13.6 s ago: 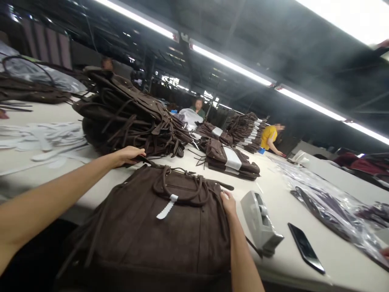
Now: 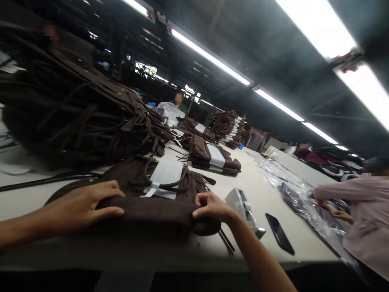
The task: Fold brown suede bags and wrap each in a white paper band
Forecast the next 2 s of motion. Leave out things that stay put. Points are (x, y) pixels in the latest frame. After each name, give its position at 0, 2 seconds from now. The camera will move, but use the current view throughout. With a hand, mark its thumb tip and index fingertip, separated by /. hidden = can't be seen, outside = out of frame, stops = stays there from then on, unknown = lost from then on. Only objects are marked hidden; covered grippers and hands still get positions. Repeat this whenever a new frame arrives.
brown suede bag: (149, 204) (143, 192)
right hand: (192, 217)/(201, 206) (203, 207)/(196, 193)

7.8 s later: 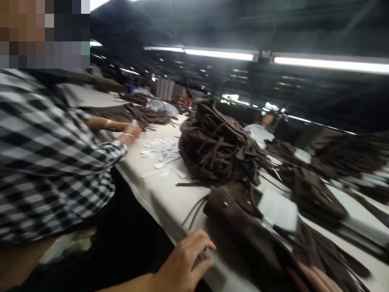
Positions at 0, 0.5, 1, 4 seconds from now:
brown suede bag: (267, 243) (296, 271) (297, 271) (266, 247)
left hand: (211, 266)/(216, 260) (222, 218)/(210, 204) (226, 207)/(220, 204) (212, 228)/(237, 239)
right hand: (284, 257)/(284, 246) (308, 281)/(305, 268) (281, 244)/(287, 241) outside

